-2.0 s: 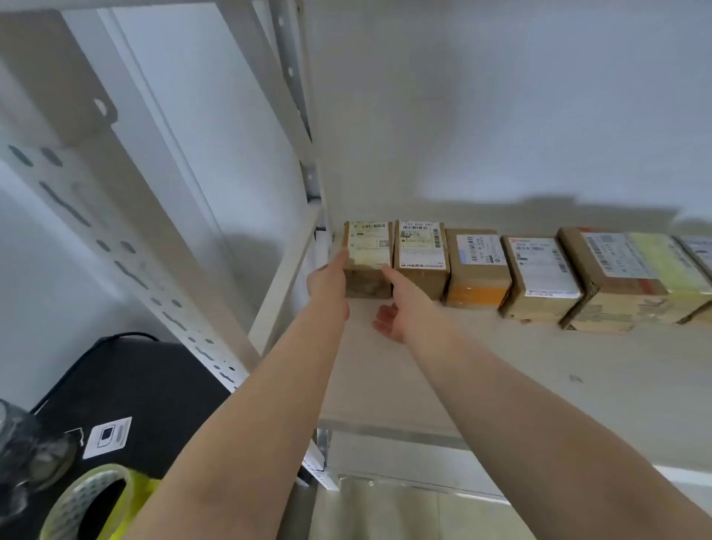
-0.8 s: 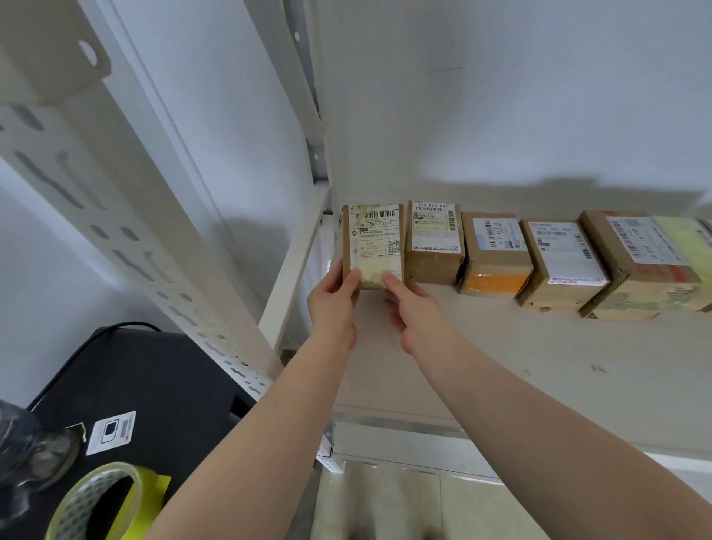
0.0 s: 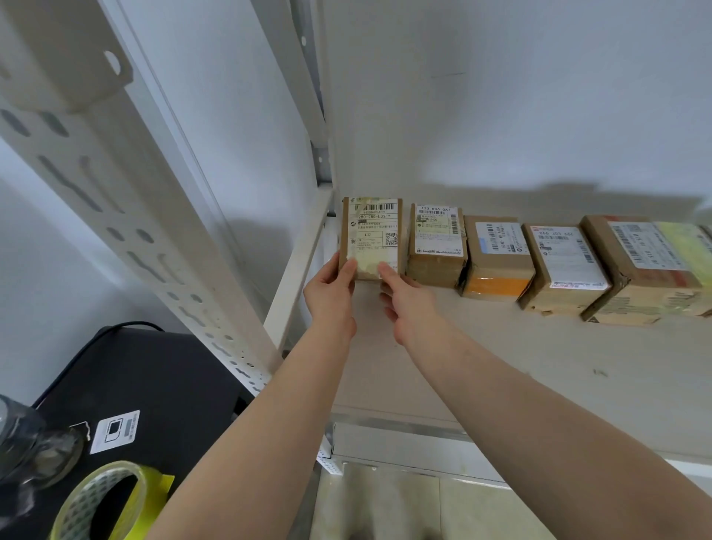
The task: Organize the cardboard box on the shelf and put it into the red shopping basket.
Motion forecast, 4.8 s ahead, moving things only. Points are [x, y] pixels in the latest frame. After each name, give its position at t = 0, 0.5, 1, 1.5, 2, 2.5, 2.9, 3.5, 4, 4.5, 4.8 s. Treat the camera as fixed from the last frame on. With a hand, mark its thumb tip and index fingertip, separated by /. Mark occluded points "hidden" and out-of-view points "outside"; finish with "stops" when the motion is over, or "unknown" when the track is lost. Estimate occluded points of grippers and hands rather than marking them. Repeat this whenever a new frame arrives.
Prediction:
left hand: [354, 267]/[346, 255] [365, 248]/[351, 244] [366, 245]/[348, 256] [441, 240]/[431, 277] [436, 240]/[430, 277] [432, 277]/[413, 283] [428, 279]/[412, 282] [428, 273]/[411, 277] [434, 280]/[416, 278] [424, 261]/[415, 277] [439, 267]/[432, 284]
right hand: [377, 264]/[379, 275] [383, 252]/[391, 274] [389, 255]/[401, 279] [435, 233]/[423, 274] [434, 244]/[426, 271] [437, 267]/[423, 280] [437, 270]/[425, 283] [439, 266]/[429, 279] [441, 264]/[430, 281] [439, 269]/[429, 285] [456, 262]/[446, 283]

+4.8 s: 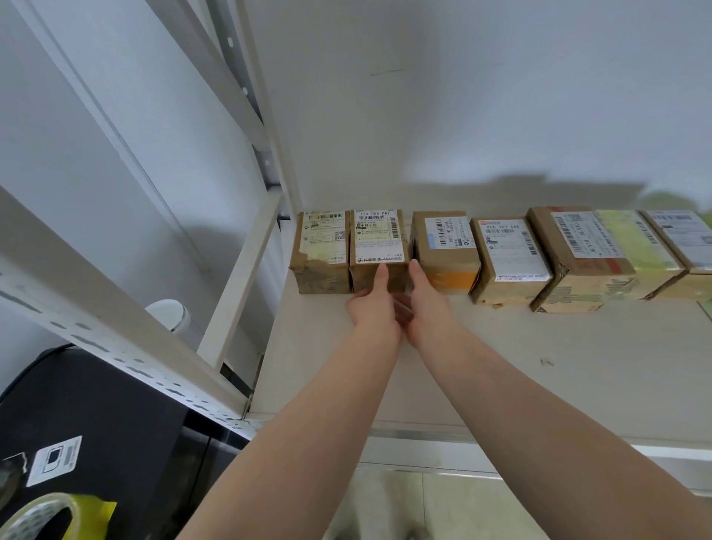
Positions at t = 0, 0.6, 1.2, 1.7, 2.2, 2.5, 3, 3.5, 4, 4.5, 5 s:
cardboard box with orange tape: [446, 249] [446, 244] [446, 247] [439, 243] [442, 240] [442, 239] [441, 239] [444, 241] [437, 243] [436, 246] [432, 253]
left hand: [388, 267]/[384, 284] [441, 237]/[429, 277] [445, 268]/[425, 285] [434, 273]/[418, 279] [434, 272]/[419, 272] [433, 271]/[419, 272] [434, 270]/[417, 272] [438, 271]/[427, 275] [426, 266]/[427, 278] [443, 257]/[427, 289] [507, 256]/[482, 290]
right hand: [403, 261]/[396, 282] [448, 250]/[440, 274] [445, 264]/[438, 277] [437, 265]/[428, 278] [439, 267]/[435, 277] [441, 266]/[440, 277] [439, 266]/[435, 276] [440, 266]/[434, 275] [429, 263]/[424, 280] [446, 263]/[432, 291] [514, 264]/[494, 283]

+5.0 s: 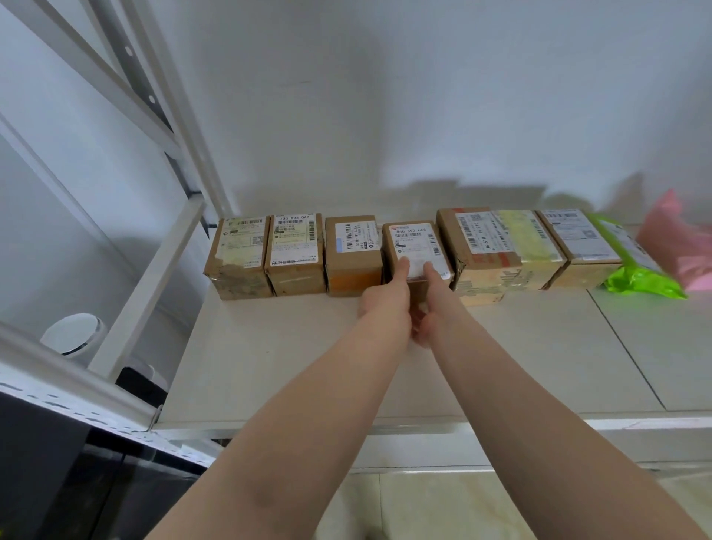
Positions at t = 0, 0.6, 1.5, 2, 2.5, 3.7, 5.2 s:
small cardboard box with white label and red logo: [418, 256] [420, 255] [407, 246] [504, 366] outside outside outside
left hand: [409, 254]/[395, 288] [409, 279]/[409, 286] [386, 282]/[388, 280] [481, 385]/[466, 367] outside outside outside
right hand: [417, 262]/[404, 280] [417, 269]/[407, 279] [417, 264]/[416, 274] [512, 401]/[501, 407] outside outside outside

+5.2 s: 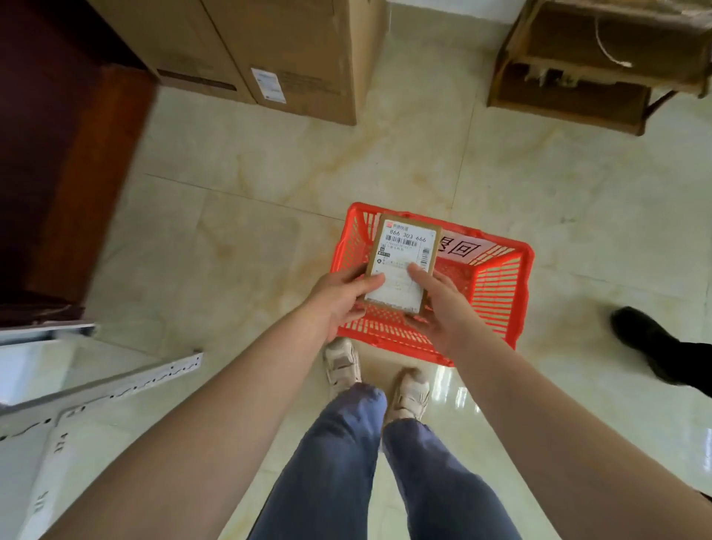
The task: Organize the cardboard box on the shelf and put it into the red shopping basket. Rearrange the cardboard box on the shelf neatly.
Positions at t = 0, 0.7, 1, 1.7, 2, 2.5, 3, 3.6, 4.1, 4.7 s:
small cardboard box with white label and red logo: [400, 264] [380, 264] [380, 263] [365, 256] hidden hidden hidden hidden hidden hidden
left hand: [384, 279]/[382, 266] [371, 272]/[370, 278] [371, 270]/[368, 278] [334, 262]/[335, 261] [149, 357]/[148, 343] unknown
right hand: [406, 270]/[416, 271] [381, 267]/[385, 265] [382, 266]/[385, 263] [366, 257]/[362, 258] [220, 304]/[210, 301] unknown

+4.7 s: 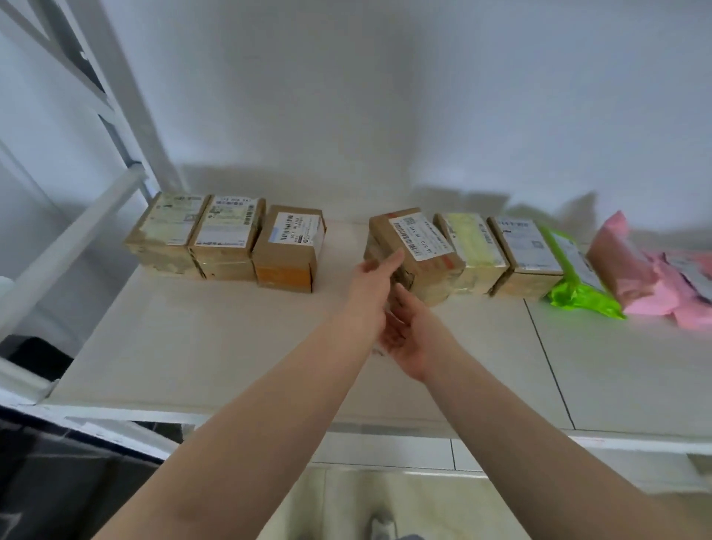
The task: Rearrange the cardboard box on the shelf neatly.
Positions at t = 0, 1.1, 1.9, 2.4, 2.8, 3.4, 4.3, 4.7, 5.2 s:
larger cardboard box with red stripes: [415, 255] [394, 241] [391, 242] [369, 254] [353, 247] stops
cardboard box with yellow tape: [471, 252] [471, 252] [471, 252] [471, 252] [471, 252] [471, 252] [454, 238] [439, 228] [440, 228]
left hand: [405, 251]/[394, 259] [357, 250]/[375, 222] [350, 253]/[367, 224] [354, 266]/[332, 272] [337, 252]/[320, 273] [414, 266]/[403, 289] [447, 263]/[446, 252] [430, 266]/[413, 245] [427, 270]/[409, 246]
right hand: [388, 287]/[382, 297] [422, 244]/[403, 242] [413, 240]/[404, 243] [384, 240]/[380, 250] [372, 230]/[360, 242] [457, 273]/[438, 294] [474, 258]/[467, 267] [461, 260]/[448, 256] [461, 262]/[446, 256]

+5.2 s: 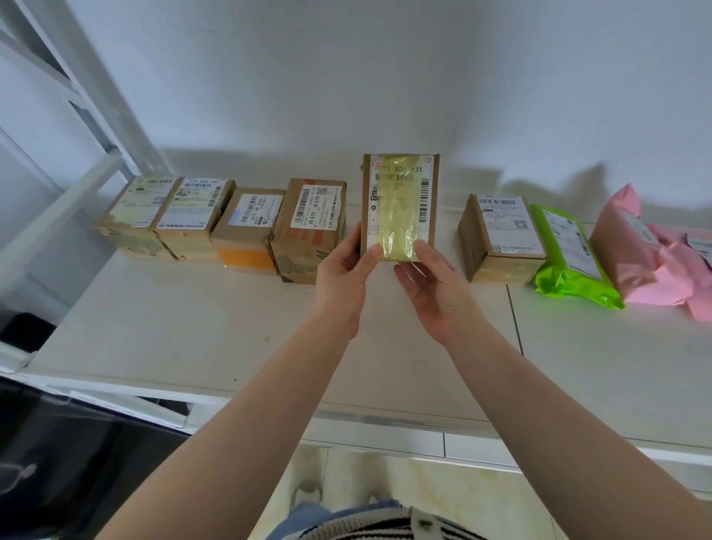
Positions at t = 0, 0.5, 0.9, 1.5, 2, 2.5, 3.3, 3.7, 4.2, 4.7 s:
cardboard box with yellow tape: [400, 207] [400, 204] [400, 208] [388, 232] [376, 235] stops
cardboard box with white QR code label: [502, 237] [502, 237] [502, 237] [502, 237] [502, 237] [502, 237] [512, 236] [501, 230] [492, 219] [490, 219]
left hand: [379, 252]/[366, 226] [379, 249]/[365, 225] [380, 250]/[366, 228] [375, 243]/[378, 269] [367, 247]/[368, 264] [406, 262]/[405, 289] [509, 238]/[487, 261] [483, 256]/[481, 253] [470, 262]/[452, 242] [466, 265]/[449, 242]
right hand: [414, 244]/[407, 237] [411, 243]/[405, 234] [413, 245]/[406, 240] [404, 243]/[395, 261] [393, 228]/[391, 266] [442, 244]/[433, 276] [527, 247]/[516, 267] [516, 247]/[500, 264] [509, 255]/[498, 255] [507, 256]/[498, 252]

